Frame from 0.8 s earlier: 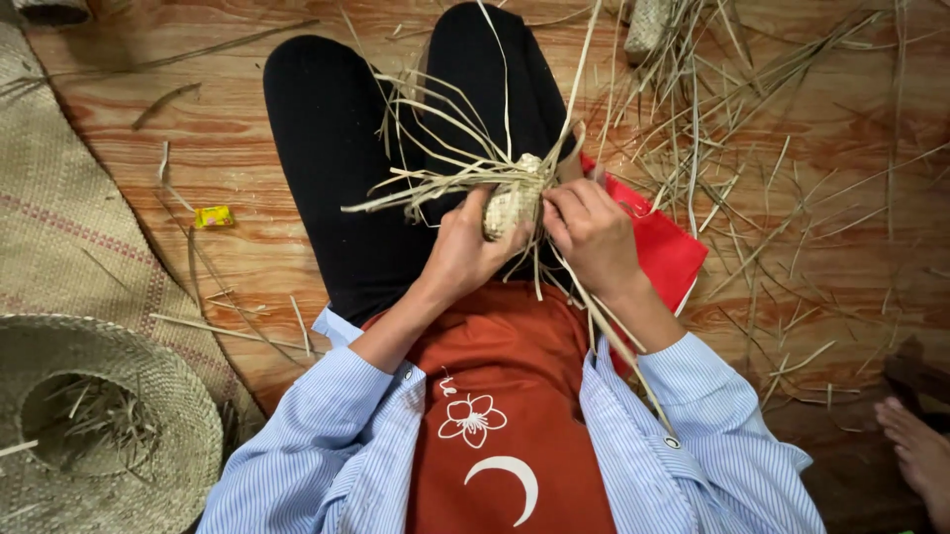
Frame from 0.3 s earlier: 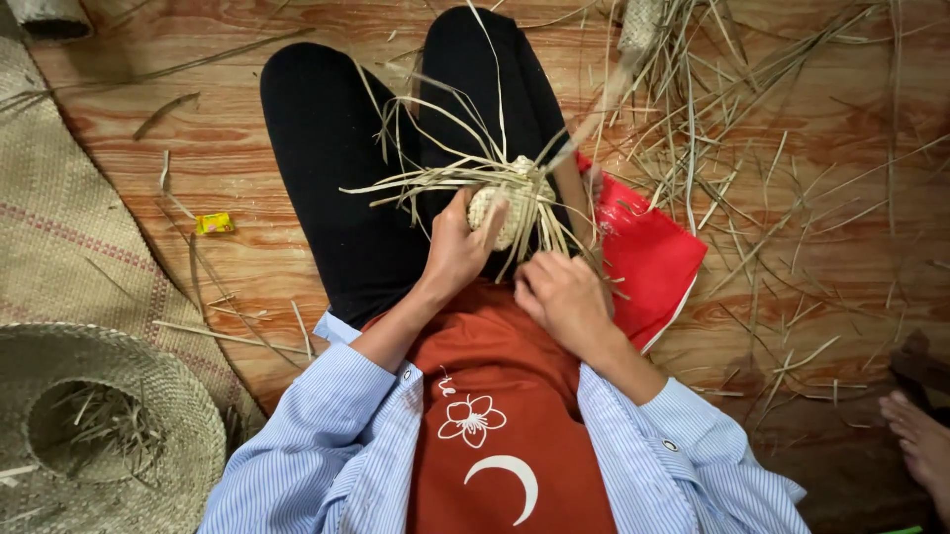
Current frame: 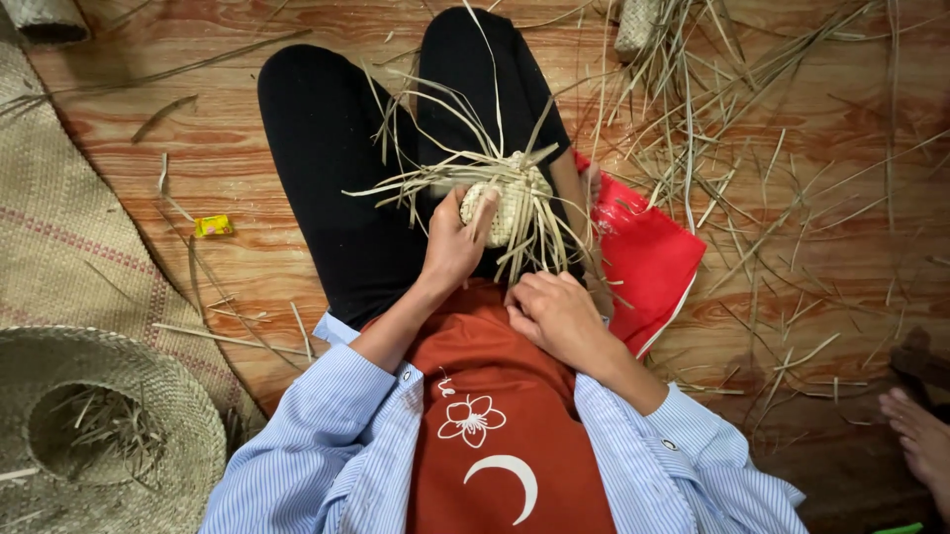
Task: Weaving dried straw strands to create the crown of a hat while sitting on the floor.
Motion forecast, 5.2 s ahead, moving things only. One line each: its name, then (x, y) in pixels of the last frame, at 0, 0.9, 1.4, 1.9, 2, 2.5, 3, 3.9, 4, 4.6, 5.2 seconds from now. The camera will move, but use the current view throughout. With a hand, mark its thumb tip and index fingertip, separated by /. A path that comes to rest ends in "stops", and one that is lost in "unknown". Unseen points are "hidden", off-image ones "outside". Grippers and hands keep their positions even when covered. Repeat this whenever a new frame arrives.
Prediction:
small woven straw piece with loose strands: (506, 202) (512, 198) (514, 209) (514, 228) (517, 229) (520, 236) (522, 240) (516, 219) (515, 218) (512, 205) (509, 210)
thin pink stick tool: hidden (477, 274) (398, 290) hidden hidden hidden hidden hidden hidden (401, 250) hidden
left hand: (503, 191)/(475, 183) (486, 182)/(490, 191) (501, 256)/(472, 255) (512, 207)/(511, 192) (508, 208)/(512, 199) (516, 219)/(516, 211) (511, 218)/(514, 219) (519, 207)/(524, 192) (521, 194)/(518, 188) (490, 234)/(492, 237) (479, 201)/(488, 195)
right hand: (505, 311)/(524, 307) (507, 325)/(519, 320) (529, 225)/(548, 211) (535, 224)/(542, 223) (535, 226)/(543, 223) (535, 224)/(542, 224) (544, 241)/(555, 247) (552, 204)/(541, 157) (550, 204)/(535, 168) (531, 200)/(534, 182) (537, 194)/(536, 175)

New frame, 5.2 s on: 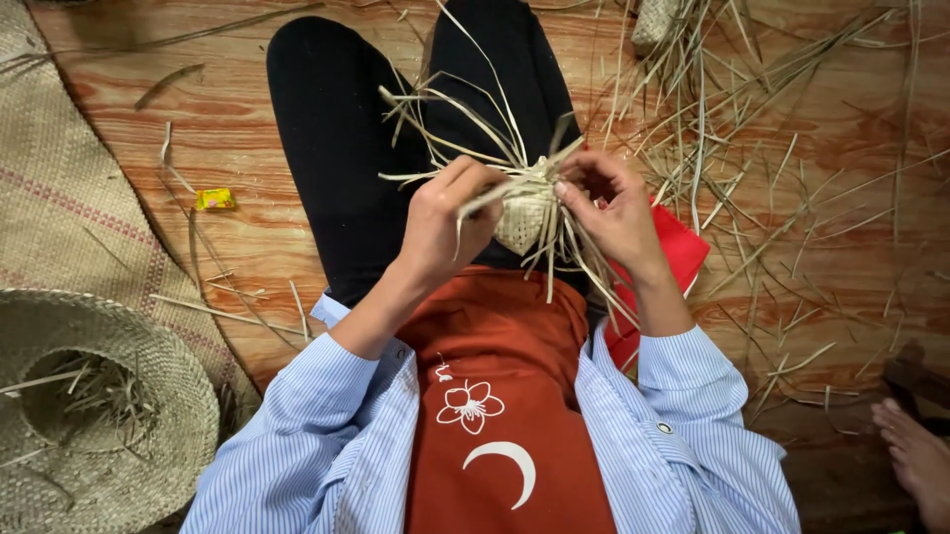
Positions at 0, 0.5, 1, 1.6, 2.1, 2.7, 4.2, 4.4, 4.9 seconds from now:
small woven straw piece with loose strands: (527, 202) (531, 202) (524, 202) (517, 202) (527, 205) (534, 186) (535, 174) stops
thin pink stick tool: hidden hidden (440, 236) (456, 241) (438, 263) hidden hidden hidden (440, 241)
left hand: (498, 191)/(508, 185) (506, 224)/(518, 225) (534, 248)/(529, 257) (542, 247)/(557, 239) (524, 239)/(532, 190) (526, 216)/(536, 203) (536, 201)/(541, 210) (538, 203)/(541, 207) (533, 196)/(537, 199)
right hand: (555, 188)/(556, 168) (564, 188)/(555, 172) (561, 194)/(554, 180) (541, 202)/(546, 181) (550, 196)/(565, 183) (565, 177)/(587, 181) (573, 179)/(589, 195) (572, 178)/(590, 192) (569, 171)/(605, 148)

